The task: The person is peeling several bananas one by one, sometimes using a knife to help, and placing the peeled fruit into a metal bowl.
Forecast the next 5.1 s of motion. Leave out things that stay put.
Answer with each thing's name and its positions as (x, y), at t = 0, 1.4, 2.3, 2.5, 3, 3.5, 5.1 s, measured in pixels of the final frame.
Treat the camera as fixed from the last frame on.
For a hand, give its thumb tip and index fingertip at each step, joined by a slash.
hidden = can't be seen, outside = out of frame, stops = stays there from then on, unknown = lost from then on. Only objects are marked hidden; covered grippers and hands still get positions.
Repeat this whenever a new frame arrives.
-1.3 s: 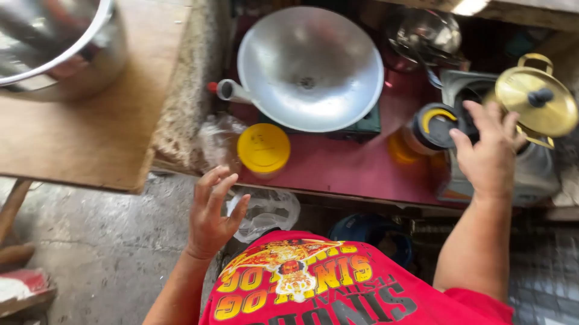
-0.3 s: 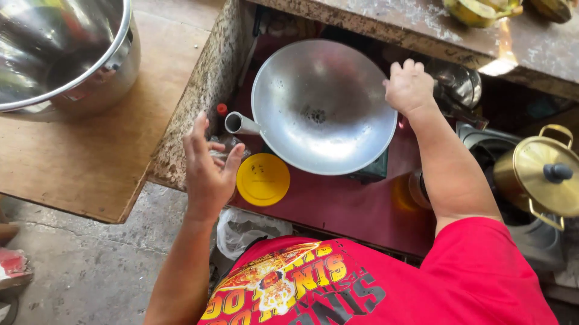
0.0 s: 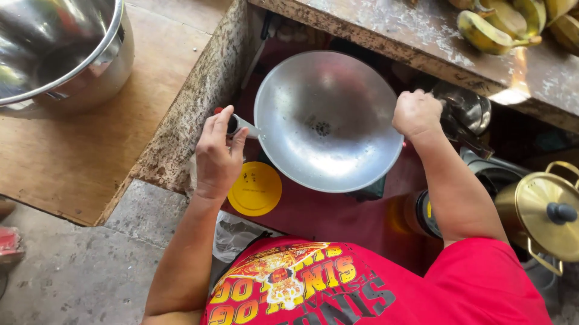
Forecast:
steel mixing bowl: (56, 50) (56, 50) (90, 85) (242, 191) (342, 239) (350, 243) (350, 243)
black-handled knife: hidden hidden (435, 258) outside (485, 255) (465, 235) hidden
jar with yellow lid: (254, 189) (254, 189) (254, 189) (254, 189) (254, 189) (254, 175) (86, 122)
jar with black and yellow lid: (420, 214) (420, 214) (420, 214) (420, 214) (420, 214) (420, 214) (434, 200)
left hand: (245, 128)/(230, 105) (97, 148)/(48, 133) (6, 163)/(10, 160) (159, 278)/(140, 241) (302, 266)/(298, 251) (281, 208)/(259, 154) unknown
right hand: (401, 109)/(407, 107) (258, 20)/(255, 17) (403, 277)/(409, 257) outside (432, 264)/(448, 277) (420, 248)/(437, 259) (417, 209)/(446, 220)

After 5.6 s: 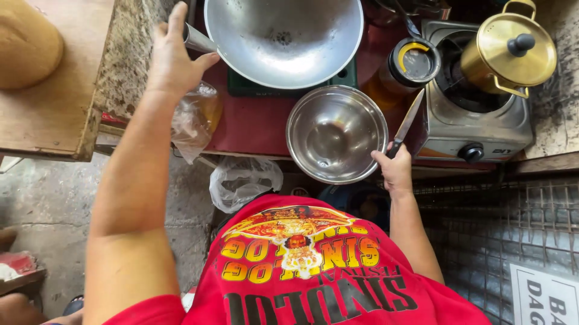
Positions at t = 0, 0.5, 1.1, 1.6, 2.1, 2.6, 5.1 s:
large silver wok: (283, 36) (286, 33) (295, 8) stops
steel mixing bowl: (337, 135) (290, 128) (284, 129) stops
black-handled knife: (405, 126) (355, 129) (487, 132) outside outside outside (481, 97)
joined pair of bananas: hidden hidden hidden outside outside (419, 90) (380, 136)
left hand: (213, 56)/(184, 9) (206, 8)/outside (341, 65)/(324, 52) outside outside (420, 106)/(424, 97) unknown
right hand: (373, 151)/(387, 151) (323, 155)/(336, 154) (425, 149)/(429, 157) (468, 142)/(476, 152) (465, 144)/(473, 152) (482, 166)/(486, 181) (448, 149)/(456, 142)

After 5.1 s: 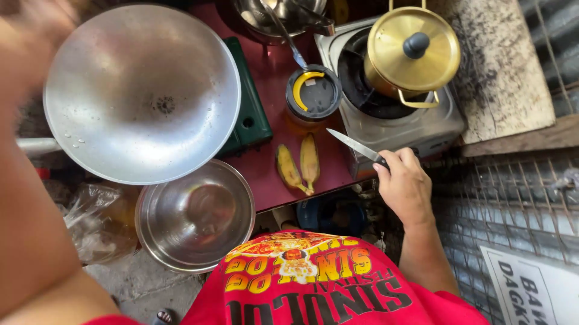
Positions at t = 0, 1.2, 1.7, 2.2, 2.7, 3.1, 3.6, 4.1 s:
black-handled knife: (364, 150) (334, 120) (334, 120) (334, 120) (334, 120) (334, 120) hidden hidden
jar with black and yellow lid: (313, 95) (303, 75) (299, 51) stops
small bunch of spotted bananas: hidden (288, 145) (301, 148) (296, 149) stops
greenish bananas: hidden hidden hidden outside (292, 2) (315, 105) stops
right hand: (376, 164)/(382, 154) (301, 106)/(303, 75) (297, 51)/(306, 22) outside unknown

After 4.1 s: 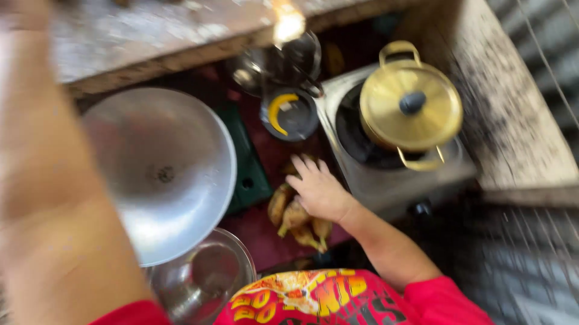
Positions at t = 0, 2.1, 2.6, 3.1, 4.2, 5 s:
black-handled knife: hidden hidden (335, 269) (335, 277) hidden (371, 251)
plump yellow banana with dark patch: hidden hidden hidden hidden outside (193, 73)
left hand: (162, 23)/(149, 12) outside outside/(250, 317) outside/(248, 324) outside unknown
right hand: (297, 199)/(291, 181) (322, 296)/(323, 284) (336, 261)/(334, 260) (335, 271)/(332, 276) unknown

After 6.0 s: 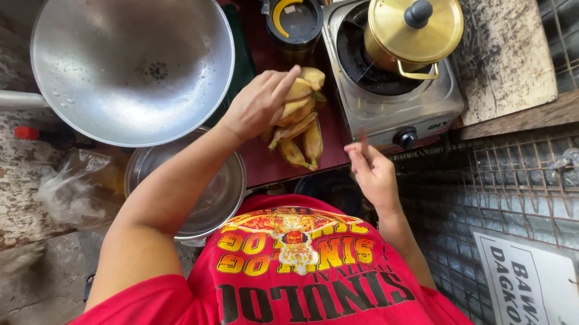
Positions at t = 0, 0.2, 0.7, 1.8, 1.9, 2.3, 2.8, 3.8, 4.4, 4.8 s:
black-handled knife: (365, 149) (356, 112) (396, 116) (297, 210) (295, 202) (292, 186) (299, 170) (300, 197) (296, 196) (287, 196)
two yellow bananas: (295, 109) (295, 109) (285, 99) (283, 114) stops
plump yellow banana with dark patch: (294, 89) (313, 109) (348, 95) (258, 180) (254, 176) (250, 171) (259, 168) (266, 169) (258, 173) (261, 173)
left hand: (282, 102)/(299, 68) (296, 123)/(317, 108) (307, 121)/(303, 117) (253, 188)/(247, 164) (249, 184)/(241, 161) (250, 178)/(233, 159) (265, 179)/(241, 164) (247, 165)/(261, 151) (248, 182)/(238, 147) (268, 187)/(243, 154)
right hand: (353, 153)/(347, 149) (346, 113)/(325, 118) (355, 111)/(362, 94) (297, 214)/(301, 186) (296, 208)/(297, 179) (293, 195)/(292, 165) (304, 178)/(298, 155) (303, 204)/(292, 178) (291, 202)/(288, 185) (289, 197)/(287, 186)

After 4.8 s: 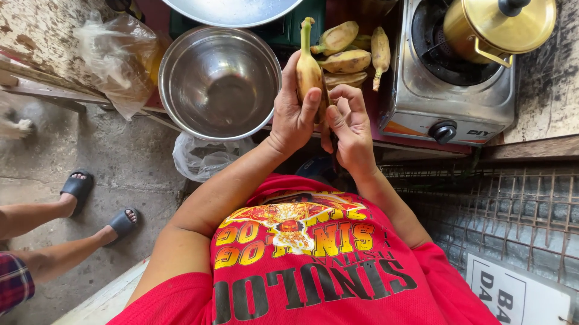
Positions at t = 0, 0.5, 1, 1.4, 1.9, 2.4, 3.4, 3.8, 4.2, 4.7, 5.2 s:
black-handled knife: (327, 108) (348, 135) (340, 110) (329, 122) hidden hidden (348, 73) (327, 57) (290, 53) (274, 61) (258, 70)
plump yellow banana with dark patch: (310, 77) (316, 87) (306, 88) (302, 88) (301, 85) (307, 86) (311, 92) (287, 90) (255, 71) (201, 78) (178, 85)
banana peel: hidden hidden hidden hidden hidden hidden (320, 112) (308, 108) (280, 99) (227, 107) (229, 103)
left hand: (314, 90)/(299, 53) (318, 100)/(308, 60) (309, 82)/(304, 60) (306, 77)/(302, 63) (306, 74)/(300, 64) (317, 81)/(306, 62) (303, 91)/(300, 82) (270, 69)/(291, 85) (268, 93)/(238, 60) (209, 95)/(184, 68) (178, 85)/(193, 80)
right hand: (330, 108)/(331, 99) (357, 104)/(336, 90) (310, 129)/(311, 91) (312, 126)/(311, 88) (309, 124)/(316, 84) (316, 116)/(317, 83) (319, 89)/(318, 81) (294, 82)/(299, 67) (273, 71)/(266, 61) (226, 81)/(232, 84) (233, 95)/(232, 93)

